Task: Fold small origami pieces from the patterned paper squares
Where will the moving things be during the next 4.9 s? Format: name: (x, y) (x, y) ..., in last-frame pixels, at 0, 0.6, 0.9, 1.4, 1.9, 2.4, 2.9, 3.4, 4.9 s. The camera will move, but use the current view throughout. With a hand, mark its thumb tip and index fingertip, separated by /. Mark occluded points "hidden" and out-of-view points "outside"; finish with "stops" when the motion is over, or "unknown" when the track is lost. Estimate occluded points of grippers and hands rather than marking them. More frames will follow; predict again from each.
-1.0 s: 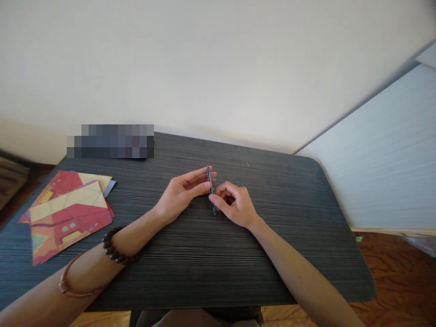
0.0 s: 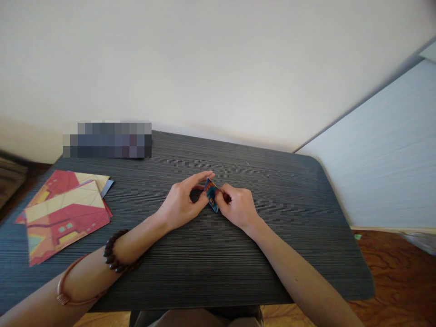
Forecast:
folded blue patterned origami paper: (212, 194) (209, 199) (211, 205) (210, 196) (210, 189) (209, 189) (211, 190) stops
left hand: (208, 194)/(214, 173) (202, 191)/(195, 198) (206, 199)/(199, 204) (205, 192)/(209, 186) (205, 187)/(212, 177) (207, 186)/(211, 176) (209, 190)/(211, 178) (211, 192)/(212, 179) (212, 190)/(210, 188)
right hand: (217, 193)/(220, 201) (216, 192)/(218, 201) (212, 196)/(218, 202) (216, 196)/(214, 185) (223, 194)/(214, 185) (222, 194)/(214, 188) (220, 192)/(222, 177) (219, 192)/(220, 178) (218, 192)/(216, 190)

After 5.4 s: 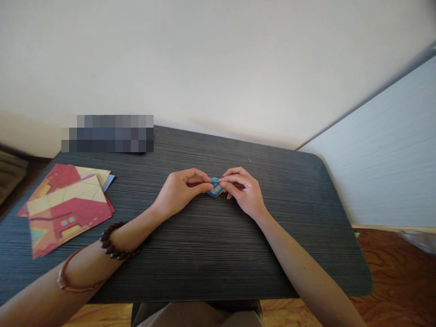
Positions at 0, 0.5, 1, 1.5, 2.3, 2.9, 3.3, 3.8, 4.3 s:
left hand: (214, 186)/(211, 183) (212, 185)/(208, 184) (215, 185)/(214, 179) (213, 183)/(213, 177) (214, 186)/(215, 184) (212, 180)/(215, 184) (211, 179)/(213, 180) (216, 196)/(212, 197) (217, 199)/(212, 199)
right hand: (221, 185)/(219, 182) (220, 185)/(220, 188) (219, 186)/(220, 185) (221, 185)/(224, 182) (224, 181)/(226, 177) (223, 181)/(221, 184) (225, 180)/(220, 184) stops

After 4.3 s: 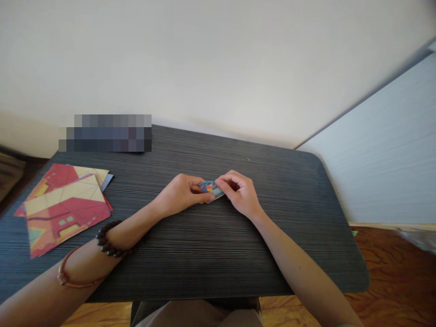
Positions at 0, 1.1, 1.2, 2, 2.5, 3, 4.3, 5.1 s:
left hand: (215, 198)/(210, 198) (207, 195)/(210, 194) (207, 195)/(209, 193) (211, 193)/(211, 190) (212, 189)/(211, 188) (211, 187)/(210, 187) (212, 188)/(205, 187) (212, 189)/(216, 182)
right hand: (217, 182)/(216, 185) (219, 196)/(218, 190) (220, 203)/(218, 193) (226, 190)/(221, 189) (226, 186)/(224, 187) (226, 186)/(226, 189) (222, 185)/(226, 191) (224, 187)/(228, 187)

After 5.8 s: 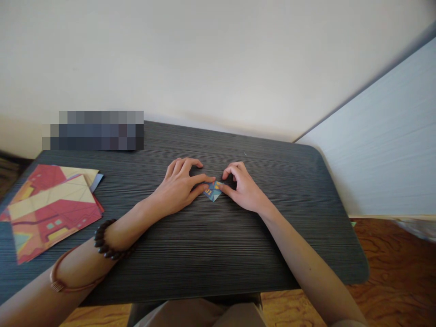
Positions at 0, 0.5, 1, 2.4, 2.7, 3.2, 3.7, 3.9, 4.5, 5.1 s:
folded blue patterned origami paper: (213, 191) (215, 189) (214, 183) (211, 191) (210, 194) (210, 195) (209, 195) (211, 194) (214, 188) (212, 201)
left hand: (208, 187)/(214, 179) (206, 194)/(215, 180) (205, 180)/(209, 180) (204, 190)/(205, 187) (204, 191)/(206, 189) (194, 194)/(206, 190) (193, 194)/(207, 190) (204, 194)/(203, 190) (213, 188)/(207, 184) (211, 187)/(211, 186)
right hand: (222, 186)/(223, 179) (223, 191)/(218, 182) (222, 183)/(217, 185) (217, 190)/(216, 187) (222, 191)/(213, 189) (222, 196)/(210, 194) (226, 198)/(213, 193) (225, 198)/(215, 195) (220, 188)/(220, 184) (215, 200)/(220, 192)

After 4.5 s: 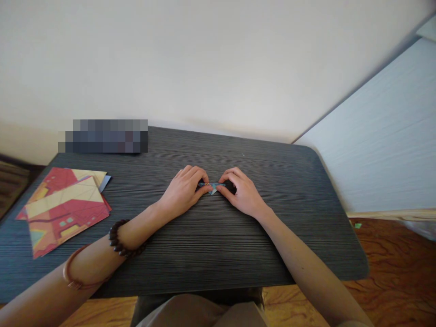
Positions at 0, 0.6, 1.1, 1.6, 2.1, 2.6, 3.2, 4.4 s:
folded blue patterned origami paper: (213, 187) (212, 199) (214, 193) stops
left hand: (212, 187)/(207, 184) (210, 187)/(211, 186) (212, 192)/(210, 189) (211, 190)/(212, 183) (210, 186)/(212, 185) (212, 188)/(213, 187) (211, 189)/(217, 188) (210, 186)/(213, 192)
right hand: (219, 187)/(219, 183) (215, 198)/(219, 191) (215, 195)/(220, 189) (218, 191)/(221, 186) (220, 187)/(218, 194) (220, 184)/(220, 192) (219, 188)/(216, 196) (220, 189)/(215, 196)

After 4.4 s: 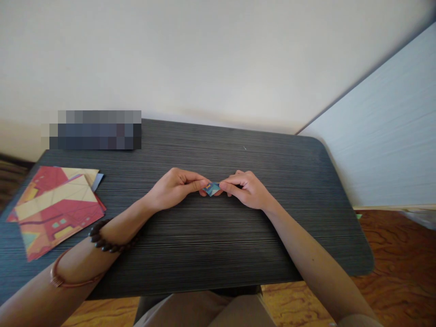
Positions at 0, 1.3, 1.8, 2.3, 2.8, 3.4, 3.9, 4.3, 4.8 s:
folded blue patterned origami paper: (213, 188) (210, 180) (210, 181) (211, 183) (210, 183) (210, 185) (210, 185) (207, 186) (207, 181)
left hand: (209, 183)/(213, 189) (207, 179)/(212, 171) (204, 180)/(201, 177) (204, 184)/(194, 193) (201, 182)/(193, 189) (205, 182)/(194, 188) (207, 181)/(196, 186) (205, 182)/(195, 187) (208, 183)/(200, 183)
right hand: (221, 186)/(215, 193) (216, 183)/(215, 181) (216, 183)/(217, 188) (216, 184)/(219, 189) (218, 182)/(221, 189) (216, 183)/(221, 190) (215, 183)/(219, 188) (215, 185)/(219, 191) (214, 183)/(217, 188)

